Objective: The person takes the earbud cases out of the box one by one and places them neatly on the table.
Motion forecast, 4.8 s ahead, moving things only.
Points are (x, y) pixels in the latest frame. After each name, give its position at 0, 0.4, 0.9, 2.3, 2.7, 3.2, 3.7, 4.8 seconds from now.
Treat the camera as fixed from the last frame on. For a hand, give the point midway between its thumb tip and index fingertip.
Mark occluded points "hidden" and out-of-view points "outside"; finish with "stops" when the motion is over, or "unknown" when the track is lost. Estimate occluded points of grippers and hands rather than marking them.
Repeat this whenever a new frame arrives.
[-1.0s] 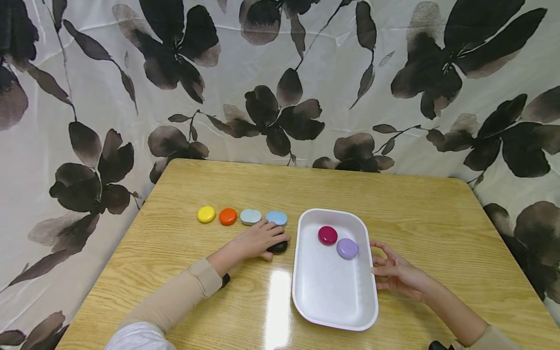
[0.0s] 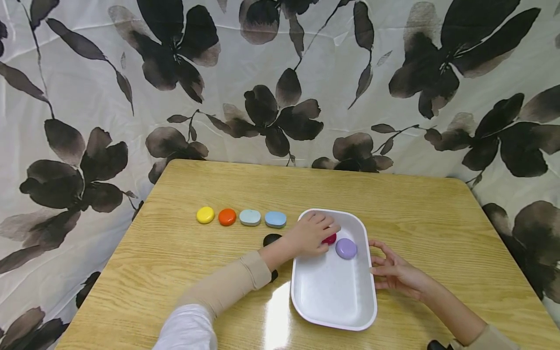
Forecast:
magenta round earbud case: (327, 235) (328, 236) (329, 237) (282, 229) (258, 235) (247, 240) stops
left hand: (341, 237) (343, 240) (343, 241) (296, 230) (272, 235) (262, 242) (263, 240) (346, 241)

